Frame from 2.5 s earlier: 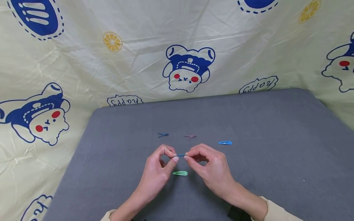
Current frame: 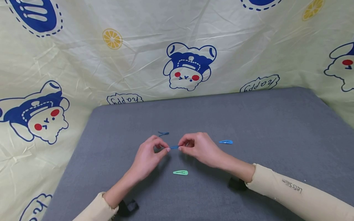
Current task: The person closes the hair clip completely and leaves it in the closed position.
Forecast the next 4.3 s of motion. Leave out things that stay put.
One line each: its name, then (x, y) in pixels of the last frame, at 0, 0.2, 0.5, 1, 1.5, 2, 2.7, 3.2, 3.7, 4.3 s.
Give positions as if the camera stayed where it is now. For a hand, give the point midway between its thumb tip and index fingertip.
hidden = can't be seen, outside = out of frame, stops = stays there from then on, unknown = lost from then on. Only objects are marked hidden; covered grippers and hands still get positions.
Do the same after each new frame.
left hand: (176, 148) (175, 148) (173, 147) (171, 148) (172, 149) (172, 148) (171, 147) (167, 140) (161, 133) (159, 132)
right hand: (186, 148) (184, 147) (182, 146) (181, 147) (181, 148) (181, 147) (185, 149) (186, 145) (179, 134) (174, 130)

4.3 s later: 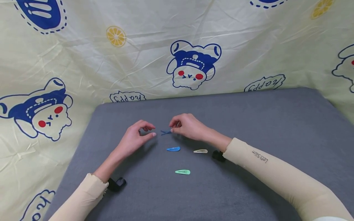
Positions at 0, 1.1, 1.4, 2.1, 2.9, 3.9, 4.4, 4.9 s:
blue snap hair clip: (166, 132) (166, 132) (166, 132) (168, 130) (175, 133) (187, 143) stops
left hand: (162, 131) (162, 132) (162, 132) (162, 132) (165, 134) (178, 143) (183, 145) (184, 143)
right hand: (177, 129) (176, 132) (176, 131) (179, 130) (187, 136) (198, 145) stops

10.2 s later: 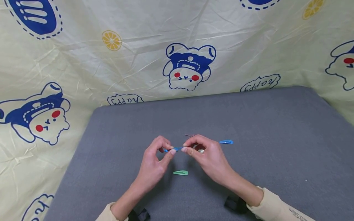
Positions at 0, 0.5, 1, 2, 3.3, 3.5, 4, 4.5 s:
blue snap hair clip: (178, 147) (178, 148) (178, 149) (178, 147) (174, 142) (173, 140) (170, 134) (167, 132)
left hand: (181, 151) (180, 151) (180, 151) (182, 149) (177, 143) (175, 141) (172, 134) (169, 133)
right hand: (189, 148) (189, 148) (188, 149) (189, 149) (186, 144) (185, 141) (182, 135) (179, 133)

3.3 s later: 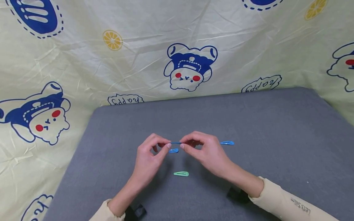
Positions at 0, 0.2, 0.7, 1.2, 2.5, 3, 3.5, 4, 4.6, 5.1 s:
blue snap hair clip: (175, 143) (174, 140) (172, 135) (168, 132) (161, 134) (161, 136) (161, 138) (162, 139) stops
left hand: (178, 144) (176, 142) (173, 135) (170, 133) (163, 135) (163, 137) (163, 138) (163, 138) (163, 138) (161, 136)
right hand: (187, 145) (186, 142) (183, 136) (180, 133) (173, 135) (172, 136) (172, 137) (172, 138) (173, 138) (175, 133)

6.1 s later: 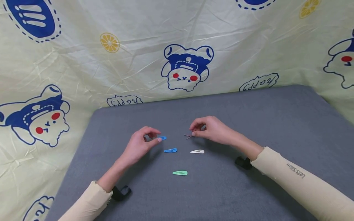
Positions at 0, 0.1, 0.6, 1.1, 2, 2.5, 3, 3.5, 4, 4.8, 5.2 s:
pink snap hair clip: (190, 136) (190, 136) (190, 136) (190, 136) (191, 136) (191, 135) (191, 132) (193, 130) (194, 130) (194, 139) (193, 144)
left hand: (167, 137) (169, 137) (173, 139) (174, 139) (174, 139) (175, 140) (175, 139) (174, 139) (175, 138) (176, 139) (179, 141)
right hand: (197, 132) (199, 133) (200, 133) (200, 135) (200, 136) (201, 135) (202, 133) (204, 130) (205, 131) (204, 140) (203, 145)

